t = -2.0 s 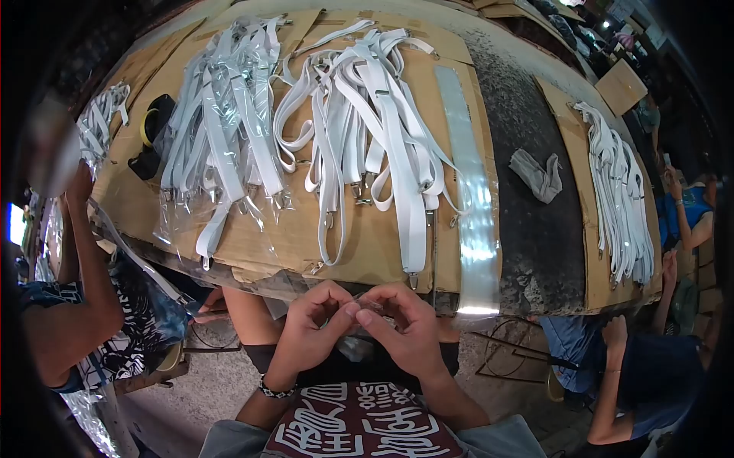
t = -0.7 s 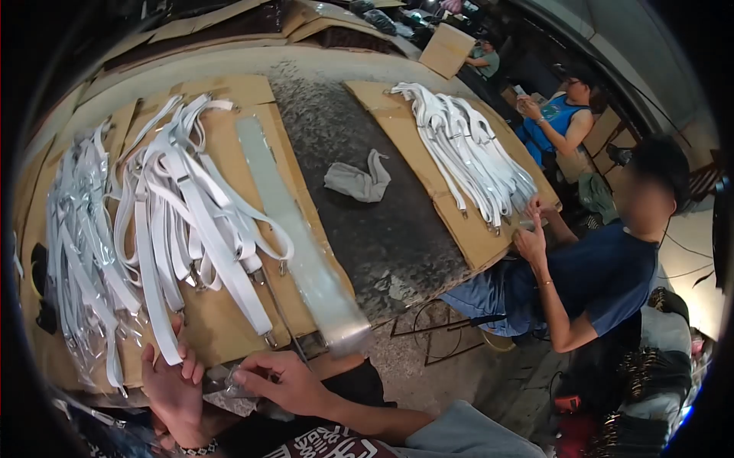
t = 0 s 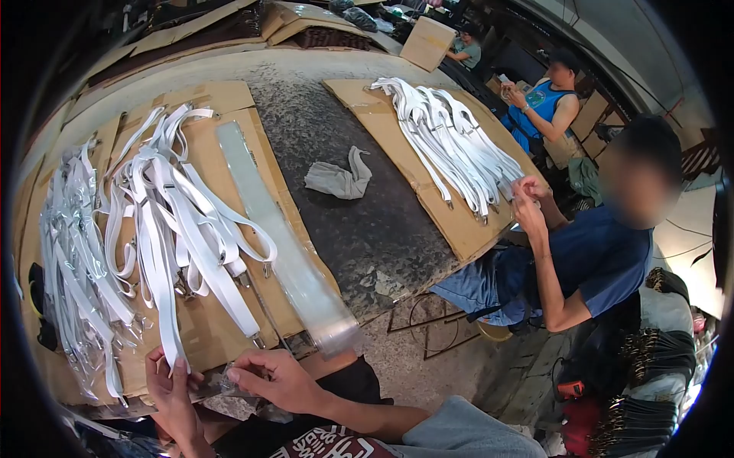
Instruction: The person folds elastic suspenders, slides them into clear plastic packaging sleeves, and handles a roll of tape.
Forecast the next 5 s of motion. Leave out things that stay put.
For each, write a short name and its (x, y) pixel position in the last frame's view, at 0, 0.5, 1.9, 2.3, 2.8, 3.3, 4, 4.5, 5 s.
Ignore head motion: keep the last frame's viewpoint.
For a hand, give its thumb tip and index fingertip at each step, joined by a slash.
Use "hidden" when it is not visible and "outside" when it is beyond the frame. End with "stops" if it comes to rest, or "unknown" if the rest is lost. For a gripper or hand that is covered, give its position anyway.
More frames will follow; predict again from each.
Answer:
clear plastic sleeve: (226, 386) (230, 391) (211, 385) (211, 394) (229, 393) (213, 383) (186, 377) (177, 390) (196, 388)
left hand: (181, 360)/(170, 349) (186, 370)/(171, 344) (198, 360)/(192, 335) (200, 364)/(189, 339) (190, 352)/(197, 350) (188, 351)/(195, 348) (186, 356)/(188, 348) (170, 335)/(170, 328) (172, 334)/(167, 322)
right hand: (234, 376)/(232, 377) (233, 376)/(229, 376) (231, 382)/(232, 376) (230, 382)/(229, 371) (221, 384)/(229, 377) (202, 356)/(204, 349) (194, 350)/(197, 347) (189, 353)/(192, 350) (396, 157)/(405, 149)

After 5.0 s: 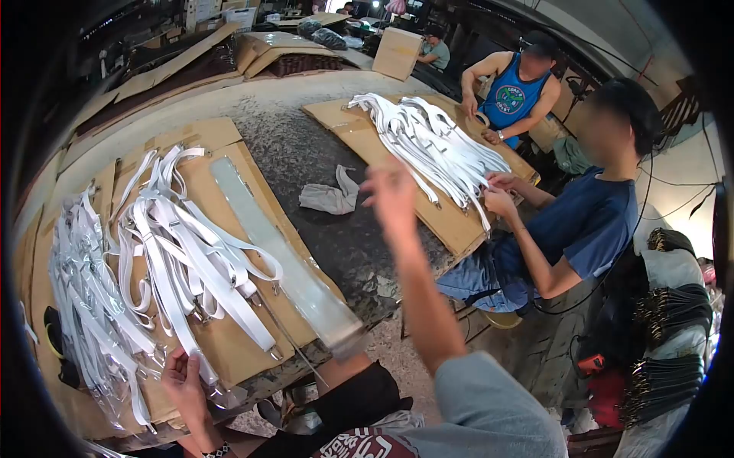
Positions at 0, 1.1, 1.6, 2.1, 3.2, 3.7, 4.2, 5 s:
roll of clear yellowish tape: (482, 119) (482, 119) (119, 259) (250, 383) (271, 400) (284, 413) (281, 409) (264, 405)
clear plastic sleeve: (222, 395) (174, 397) stops
left hand: (194, 356)/(188, 346) (139, 337)/(132, 326) (117, 276)/(113, 273) (185, 405)/(198, 391) (182, 374)/(195, 372) (189, 392)/(190, 370) (185, 383)/(189, 369) (185, 375)/(188, 366)
right hand: (376, 168)/(384, 160) (248, 228)/(250, 226) (311, 292)/(305, 290) (220, 379)/(195, 345) (238, 425)/(227, 420) (250, 438)/(241, 434) (245, 435)/(231, 431) (240, 437)/(223, 426)

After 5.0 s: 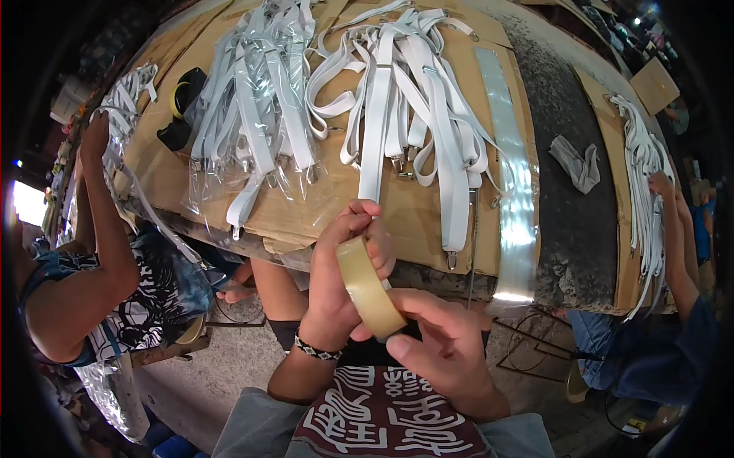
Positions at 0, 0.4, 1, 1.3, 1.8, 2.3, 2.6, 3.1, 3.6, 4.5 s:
roll of clear yellowish tape: (369, 287) (364, 287) (377, 301) (380, 284) (371, 297) (377, 294) (389, 293) (387, 288) (377, 300) (345, 316)
left hand: (360, 216)/(375, 210) (363, 227)/(391, 220) (350, 293)/(369, 250) (368, 282)/(366, 227) (380, 330)/(373, 283) (394, 324)/(392, 271) (377, 316)/(386, 264) (364, 297)/(373, 291) (360, 268)/(350, 295) (312, 212)/(358, 278)
right hand: (390, 342)/(373, 312) (390, 336)/(381, 301) (407, 319)/(385, 285) (427, 311)/(398, 284) (433, 282)/(404, 275) (422, 297)/(421, 257) (446, 290)/(436, 251) (435, 293)/(431, 254) (414, 319)/(413, 278) (384, 342)/(391, 318)

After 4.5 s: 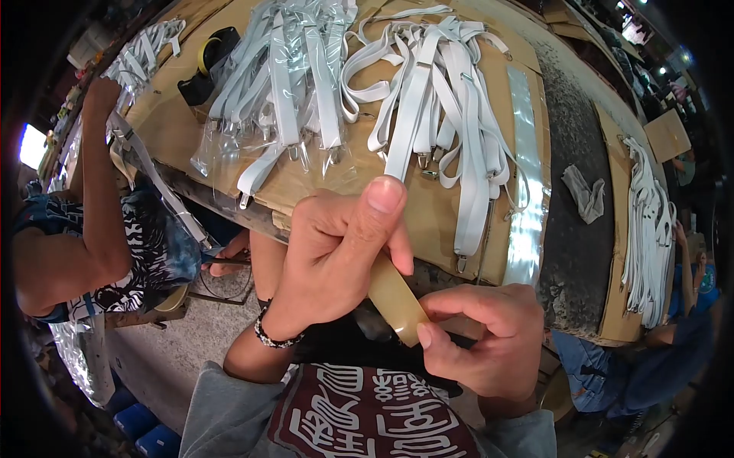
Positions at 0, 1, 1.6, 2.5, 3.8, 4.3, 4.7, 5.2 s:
roll of clear yellowish tape: (393, 300) (400, 305) (403, 306) (423, 259) (442, 267) (446, 270) (449, 272) (446, 278)
left hand: (387, 181)/(401, 263) (417, 203)/(406, 271) (425, 204)/(410, 272) (419, 238)/(411, 275) (442, 288)/(417, 299) (441, 299)/(415, 299) (442, 316)/(434, 303) (441, 312)/(427, 305)
right hand: (414, 333)/(428, 309) (416, 332)/(422, 318) (421, 332)/(427, 314) (428, 322)/(432, 293) (455, 304)/(463, 285) (455, 313)/(464, 292) (454, 319)/(465, 298) (457, 321)/(467, 302)

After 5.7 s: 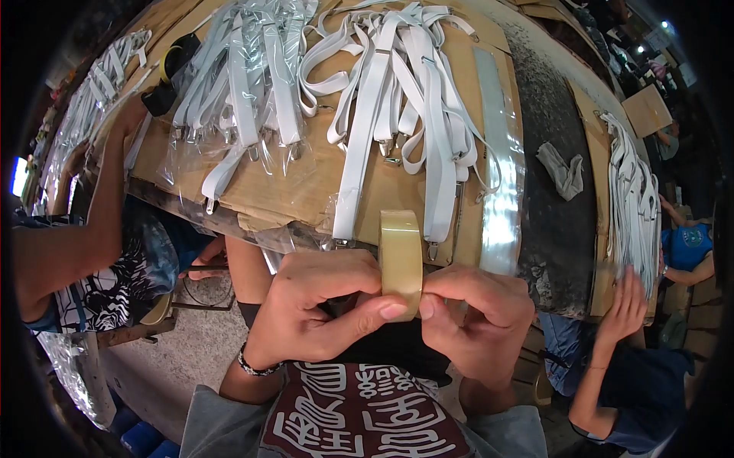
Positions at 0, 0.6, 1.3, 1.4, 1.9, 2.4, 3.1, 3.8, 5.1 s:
roll of clear yellowish tape: (400, 264) (403, 272) (390, 267) (390, 268) (394, 256) (397, 256) (404, 247) (393, 235) (399, 252)
left hand: (398, 306)/(382, 297) (399, 305)/(378, 302) (387, 286)/(382, 289) (386, 289)/(382, 290) (398, 318)/(398, 294) (398, 317)/(400, 293) (411, 319)/(411, 283) (381, 282)/(393, 263) (387, 236)/(382, 262)
right hand: (419, 301)/(423, 286) (417, 313)/(420, 294) (407, 314)/(410, 282) (406, 313)/(410, 282) (411, 307)/(420, 286) (414, 309)/(418, 276) (414, 303)/(422, 277) (394, 310)/(402, 285) (401, 317)/(404, 296)

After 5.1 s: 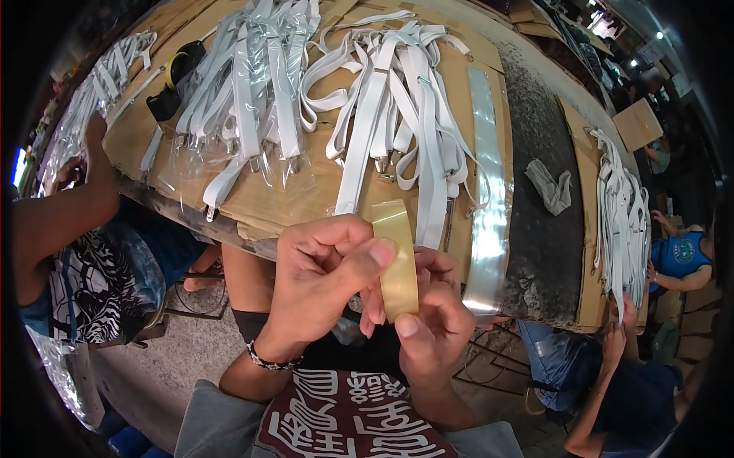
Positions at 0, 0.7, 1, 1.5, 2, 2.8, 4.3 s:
left hand: (385, 244)/(379, 268) (405, 307)/(408, 285) (343, 215)/(398, 247) (376, 241)/(403, 272) (395, 311)/(411, 290) (393, 330)/(410, 306) (400, 329)/(408, 308)
right hand: (396, 320)/(398, 302) (411, 309)/(421, 288) (395, 318)/(403, 300) (399, 321)/(407, 300) (385, 320)/(411, 291) (409, 323)/(425, 298) (415, 335)/(421, 311)

